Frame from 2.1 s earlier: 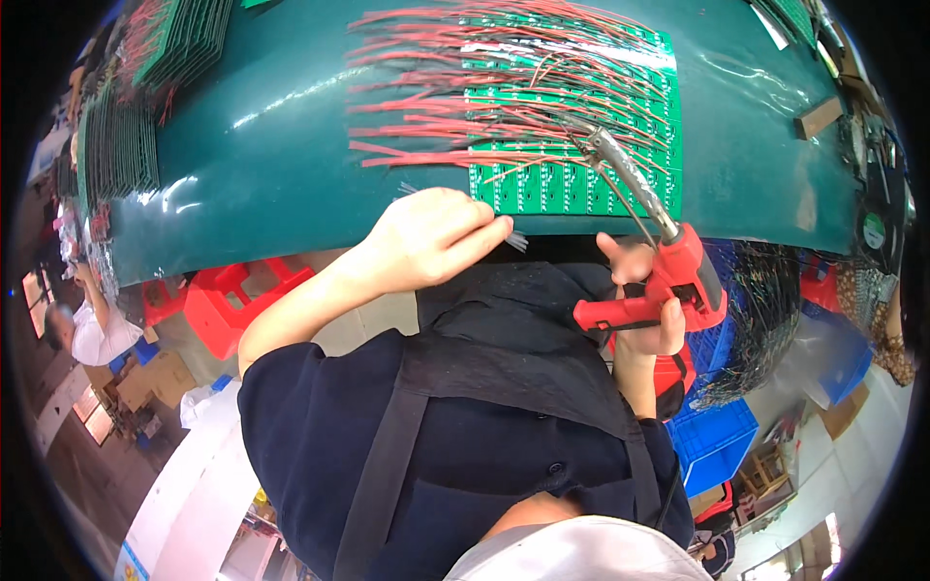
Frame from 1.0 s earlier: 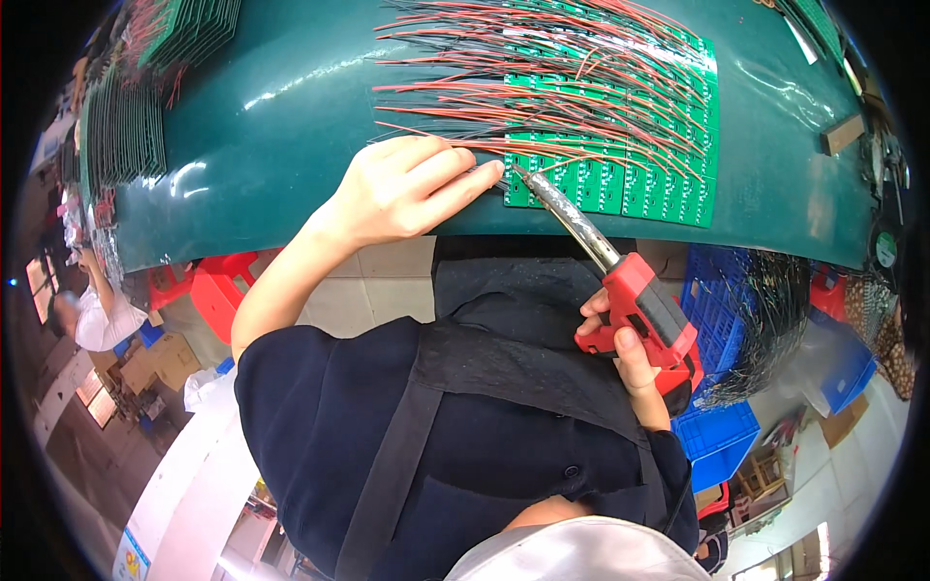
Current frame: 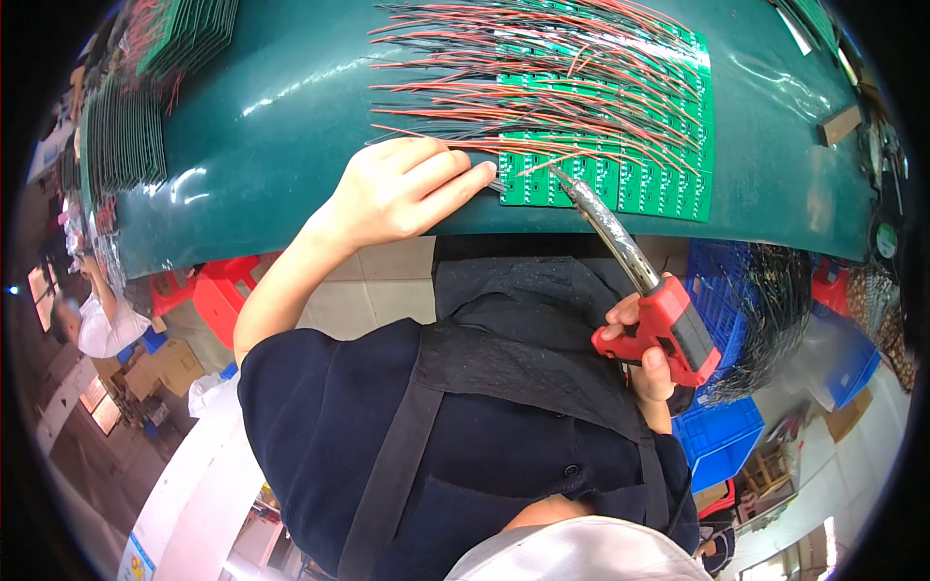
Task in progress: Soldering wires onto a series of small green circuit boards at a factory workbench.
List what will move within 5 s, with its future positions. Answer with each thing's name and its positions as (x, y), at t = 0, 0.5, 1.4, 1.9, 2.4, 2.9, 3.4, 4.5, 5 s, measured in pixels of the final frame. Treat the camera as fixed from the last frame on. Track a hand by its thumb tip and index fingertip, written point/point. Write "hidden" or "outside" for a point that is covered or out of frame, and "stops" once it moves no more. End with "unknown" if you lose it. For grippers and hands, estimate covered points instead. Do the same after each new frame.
red soldering gun: (663, 305) (642, 293) (648, 293) (650, 293) (661, 297) (670, 299) (659, 297) (671, 299) (674, 301)
bunch of black wires: (450, 173) (476, 171) (472, 170) (499, 170) (498, 170) (495, 163) (515, 168) (509, 168) (522, 167)
left hand: (452, 185)/(487, 166) (480, 186)/(512, 170) (481, 185)/(511, 167) (505, 183)/(539, 167) (503, 183)/(537, 167) (499, 177)/(534, 160) (517, 181)/(563, 167) (510, 178)/(553, 165) (522, 184)/(559, 169)
right hand: (652, 352)/(627, 301) (634, 338)/(621, 291) (643, 339)/(617, 299) (645, 337)/(624, 299) (647, 343)/(634, 291) (658, 346)/(639, 295) (645, 338)/(641, 286) (657, 342)/(638, 299) (666, 345)/(642, 308)

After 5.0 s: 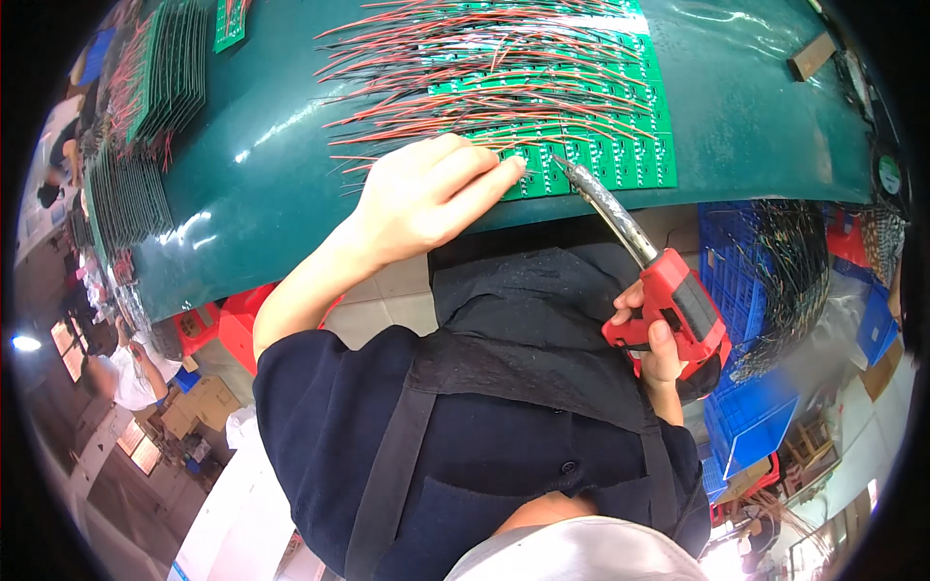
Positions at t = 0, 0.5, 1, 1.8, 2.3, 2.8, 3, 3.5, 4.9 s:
red soldering gun: (664, 277) (658, 279) (672, 284) (715, 233) (731, 211) (702, 259) (695, 269) (672, 275) (681, 277)
bunch of black wires: (480, 168) (488, 164) (485, 167) (311, 114) (327, 75) (468, 139) (511, 177) (528, 165) (549, 159)
left hand: (485, 185)/(513, 164) (490, 182)/(526, 157) (488, 182)/(521, 159) (315, 126)/(307, 127) (338, 98)/(335, 102) (460, 160)/(495, 133) (513, 191)/(546, 170) (526, 180)/(556, 163) (551, 169)/(575, 158)
right hand: (659, 324)/(634, 289) (641, 325)/(638, 272) (659, 334)/(642, 287) (717, 279)/(695, 232) (732, 243)/(704, 199) (701, 307)/(674, 263) (695, 318)/(668, 277) (664, 320)/(649, 275) (674, 321)/(660, 276)

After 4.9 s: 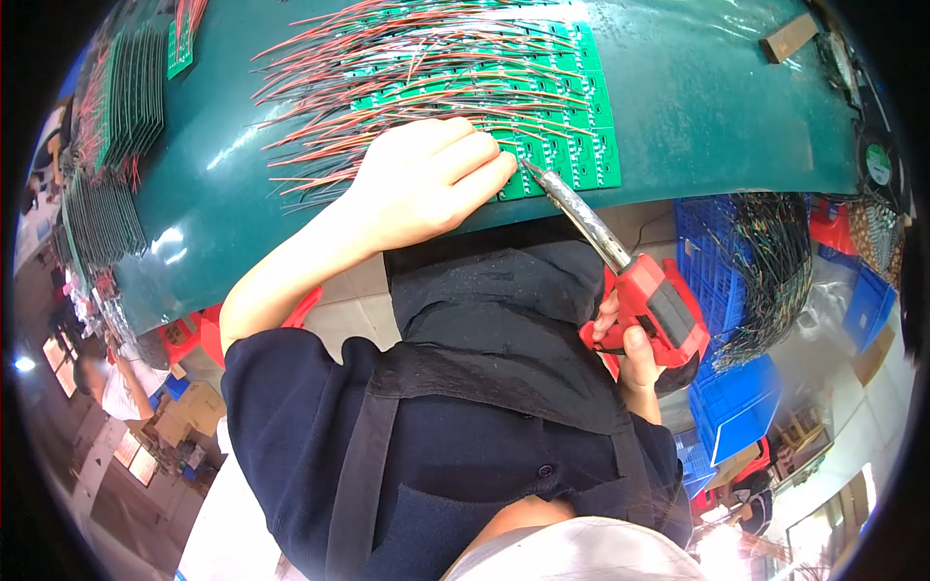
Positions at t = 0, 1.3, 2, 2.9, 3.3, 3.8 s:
red soldering gun: (639, 283) (654, 288) (670, 284) (666, 287) (679, 287) (678, 284)
bunch of black wires: (478, 164) (501, 159) hidden hidden hidden hidden
left hand: (483, 174)/(506, 160) (503, 170)/(525, 158) (429, 83)/(449, 60) unknown
right hand: (629, 335)/(617, 282) (640, 334)/(628, 287) (661, 335)/(636, 296) (651, 339)/(631, 290) (668, 333)/(646, 294) (664, 330)/(643, 289)

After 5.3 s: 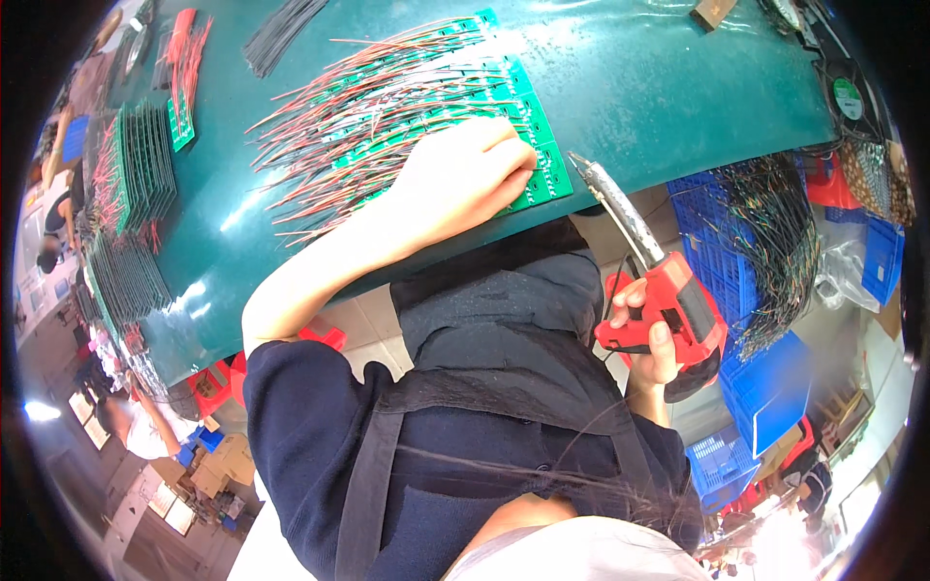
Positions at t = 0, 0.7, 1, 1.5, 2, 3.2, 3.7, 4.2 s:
red soldering gun: (667, 280) (654, 274) (651, 273) (645, 268) (602, 280) (546, 304) (560, 301) (563, 305)
bunch of red wires: hidden outside outside outside (224, 160) (349, 261) stops
left hand: (525, 175)/(525, 164) outside outside outside (208, 165)/(212, 163) (360, 270)/(375, 247) unknown
right hand: (658, 326)/(635, 292) (641, 324)/(622, 284) (637, 327)/(620, 279) (633, 318)/(614, 276) (604, 336)/(582, 294) (542, 348)/(537, 284) (554, 353)/(545, 279) (563, 355)/(557, 281)

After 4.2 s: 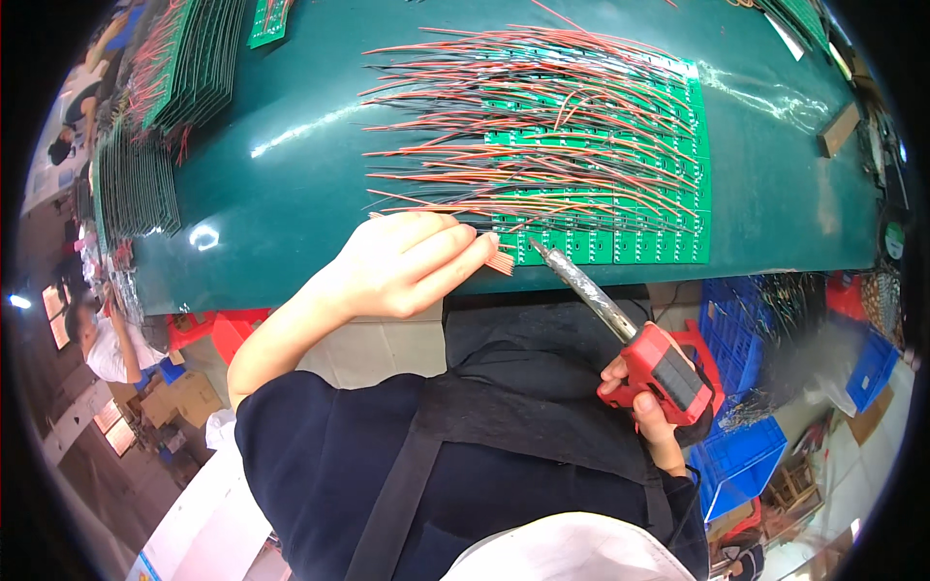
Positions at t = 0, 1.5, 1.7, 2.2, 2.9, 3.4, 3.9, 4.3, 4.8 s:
red soldering gun: (645, 350) (671, 349) (669, 353) (670, 352) (683, 354) (678, 353) (678, 351) (691, 353) (687, 355)
bunch of red wires: (448, 244) (476, 251) (496, 241) (506, 239) (499, 234) (527, 236) (524, 234) (522, 231) (543, 233)
left hand: (462, 260)/(487, 239) (494, 264)/(519, 244) (516, 258)/(542, 239) (528, 256)/(550, 239) (523, 257)/(555, 232) (539, 261)/(578, 237) (531, 261)/(573, 235) (531, 259)/(573, 233) (550, 258)/(593, 234)
right hand: (638, 396)/(640, 325) (662, 396)/(651, 340) (661, 396)/(658, 329) (662, 394)/(661, 328) (674, 396)/(666, 330) (670, 397)/(660, 345) (664, 395)/(668, 329) (686, 395)/(662, 359) (682, 399)/(677, 334)

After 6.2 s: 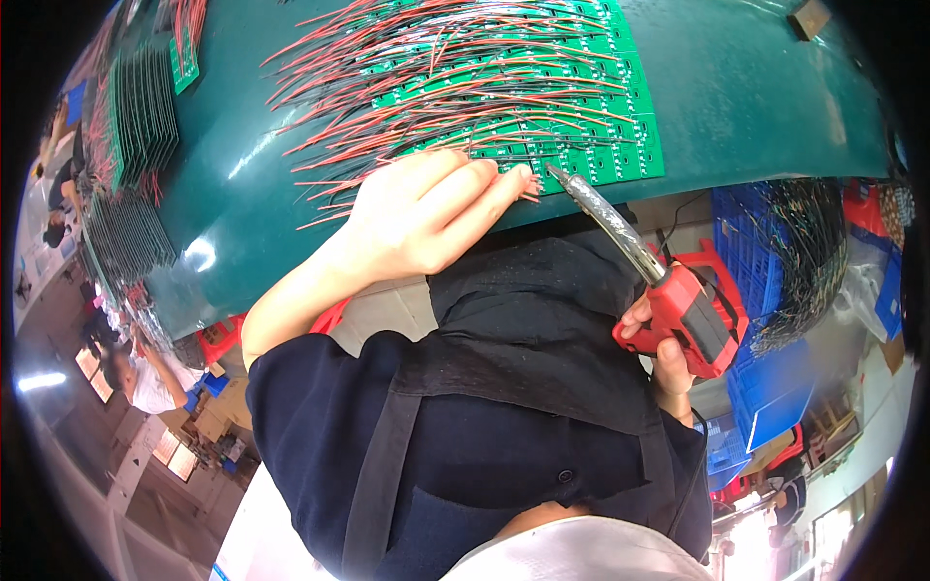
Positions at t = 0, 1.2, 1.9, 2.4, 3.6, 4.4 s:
red soldering gun: (673, 292) (664, 292) (675, 291) (665, 289) (676, 293) (693, 295)
bunch of red wires: (465, 177) (456, 169) (453, 184) (474, 163) (495, 152) (490, 150)
left hand: (478, 204)/(521, 174) (469, 194)/(507, 157) (472, 203)/(509, 172) (483, 188)/(530, 156) (505, 177)/(550, 148) (504, 177)/(543, 148)
right hand: (662, 352)/(654, 272) (655, 341)/(654, 265) (663, 344)/(651, 270) (659, 343)/(658, 264) (663, 345)/(659, 275) (679, 353)/(658, 303)

